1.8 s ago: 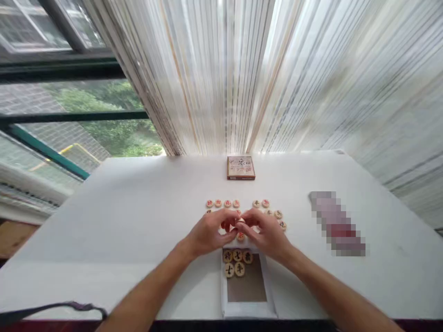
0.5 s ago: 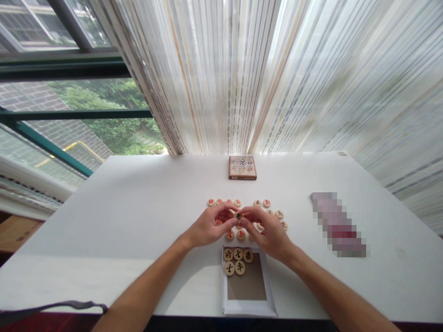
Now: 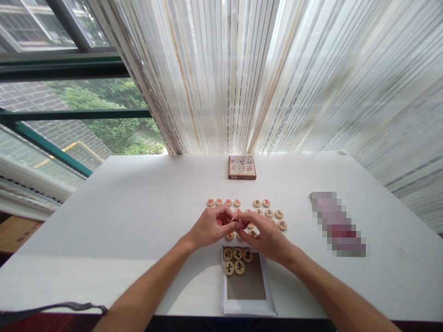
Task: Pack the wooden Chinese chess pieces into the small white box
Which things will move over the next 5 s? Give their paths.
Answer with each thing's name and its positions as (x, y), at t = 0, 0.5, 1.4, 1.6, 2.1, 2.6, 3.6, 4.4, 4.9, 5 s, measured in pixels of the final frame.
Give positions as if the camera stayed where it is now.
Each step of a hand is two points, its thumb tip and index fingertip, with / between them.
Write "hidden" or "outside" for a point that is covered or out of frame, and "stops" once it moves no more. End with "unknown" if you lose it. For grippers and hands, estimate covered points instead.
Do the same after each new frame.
round wooden chess piece with black character: (239, 222) (238, 222) (240, 215) (243, 214) (244, 216) (246, 233) (228, 286) (229, 281) stops
left hand: (242, 226)/(235, 224) (239, 220)/(238, 223) (235, 217)/(238, 214) (232, 212)/(234, 210) (219, 248)/(223, 239) (224, 278)/(228, 258) (217, 272)/(225, 265) (217, 271)/(226, 263) (218, 275)/(232, 266) (220, 277)/(231, 267)
right hand: (239, 229)/(234, 223) (239, 228)/(235, 220) (242, 222)/(240, 213) (243, 221)/(241, 212) (243, 221)/(244, 214) (245, 236)/(249, 231) (231, 283)/(229, 290) (233, 288)/(226, 272) (248, 282)/(238, 270) (246, 282)/(236, 271)

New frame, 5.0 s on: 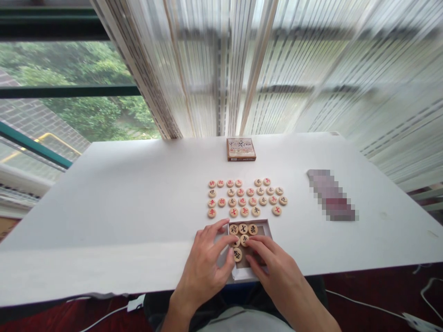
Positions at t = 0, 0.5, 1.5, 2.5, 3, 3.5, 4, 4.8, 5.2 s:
left hand: (228, 250)/(238, 241) (227, 247)/(236, 238) (226, 247)/(237, 238) (226, 246)/(236, 238) (226, 246)/(236, 238) (226, 246)/(236, 238) (226, 246)/(236, 238) (222, 240)/(226, 237) (209, 210)/(208, 208)
right hand: (253, 253)/(243, 244) (247, 261)/(242, 255) (254, 252)/(247, 246) (257, 252)/(249, 249) (255, 252)/(247, 245) (254, 254)/(246, 247) (255, 254)/(247, 248) (285, 229)/(286, 240) (283, 229)/(287, 243)

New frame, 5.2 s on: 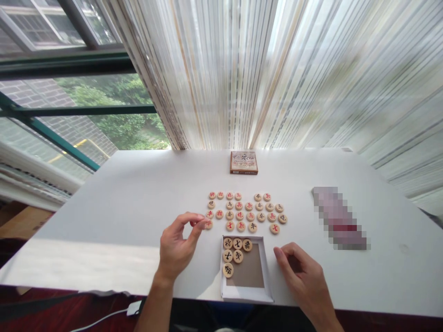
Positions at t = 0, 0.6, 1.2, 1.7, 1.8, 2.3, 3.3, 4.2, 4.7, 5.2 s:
round wooden chess piece with black character: (230, 206) (230, 206) (230, 206) (230, 206) (230, 206) (229, 204) (228, 205) (228, 205) (227, 202) (244, 209)
left hand: (203, 221)/(201, 219) (237, 153)/(233, 149) (239, 187)/(240, 190) (224, 199)/(224, 200) (227, 202)/(230, 203) (229, 205)/(231, 206) (227, 207)/(231, 204) (225, 207)/(229, 204) (225, 203)/(226, 203) (245, 212)/(249, 214)
right hand: (277, 249)/(282, 265) (285, 248)/(284, 252) (291, 245)/(289, 250) (288, 243)/(288, 249) (287, 243)/(288, 249) (286, 242)/(287, 249) (286, 244)/(287, 249) (286, 244)/(287, 249) (286, 244)/(288, 249) (283, 245)/(284, 246)

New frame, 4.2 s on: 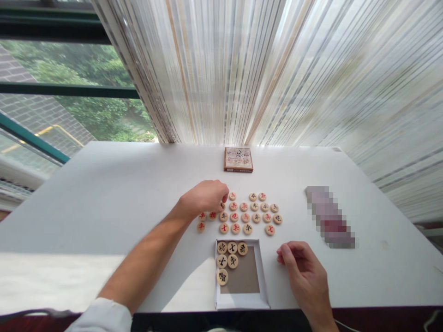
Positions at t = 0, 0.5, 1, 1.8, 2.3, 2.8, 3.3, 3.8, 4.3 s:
round wooden chess piece with black character: (222, 206) (221, 203) (242, 212) (251, 232) (257, 233) (257, 231) (269, 239) (268, 243) (263, 249)
left hand: (219, 208)/(223, 205) (219, 204)/(221, 204) (242, 216)/(246, 217) (248, 233)/(252, 230) (257, 233)/(258, 230) (230, 250)/(235, 238) (216, 264)/(222, 253) (216, 263)/(222, 250) (220, 269)/(225, 256)
right hand: (281, 246)/(282, 251) (282, 247)/(283, 251) (278, 247)/(279, 248) (252, 240)/(252, 230) (257, 240)/(257, 230) (257, 236)/(259, 227) (270, 247)/(268, 233) (267, 250)/(266, 238) (265, 254)/(260, 251)

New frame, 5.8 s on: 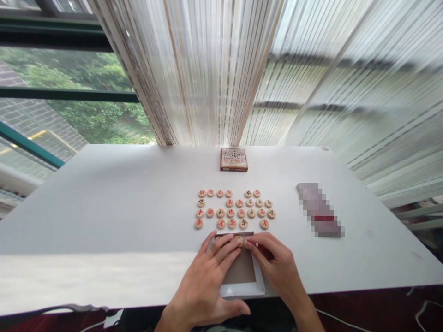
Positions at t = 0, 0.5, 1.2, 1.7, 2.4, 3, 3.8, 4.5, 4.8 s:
left hand: (250, 317)/(247, 248) (251, 312)/(247, 247) (252, 309)/(247, 248) (251, 308)/(246, 246) (250, 308)/(245, 248) (246, 305)/(244, 248) (206, 259)/(212, 244) stops
right hand: (251, 245)/(247, 243) (252, 245)/(246, 240) (252, 246)/(248, 240) (251, 244)/(247, 240) (251, 245)/(247, 240) (251, 245)/(248, 240) (284, 220)/(281, 207) (240, 198)/(228, 189) (233, 189)/(220, 180)

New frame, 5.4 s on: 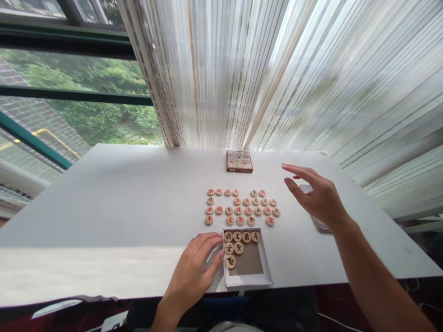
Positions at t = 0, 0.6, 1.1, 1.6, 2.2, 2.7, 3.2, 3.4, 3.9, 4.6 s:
round wooden chess piece with black character: (276, 212) (276, 212) (280, 218) (283, 229) (265, 243) (244, 253) (240, 251) (241, 250) (243, 247) (229, 239)
left hand: (221, 253)/(226, 242) (221, 252)/(225, 242) (220, 253)/(225, 242) (220, 253)/(225, 242) (217, 255)/(224, 248) (239, 260)/(243, 247) (237, 252)/(237, 244) (240, 256)/(240, 242) (241, 254)/(242, 238) (231, 244)/(228, 232)
right hand: (288, 180)/(282, 168) (279, 208)/(270, 196) (288, 232)/(279, 218) (287, 236)/(283, 232) (271, 251)/(268, 242) (248, 263)/(246, 252) (248, 260)/(246, 249) (249, 258)/(246, 246) (253, 253)/(249, 243) (265, 238)/(259, 234)

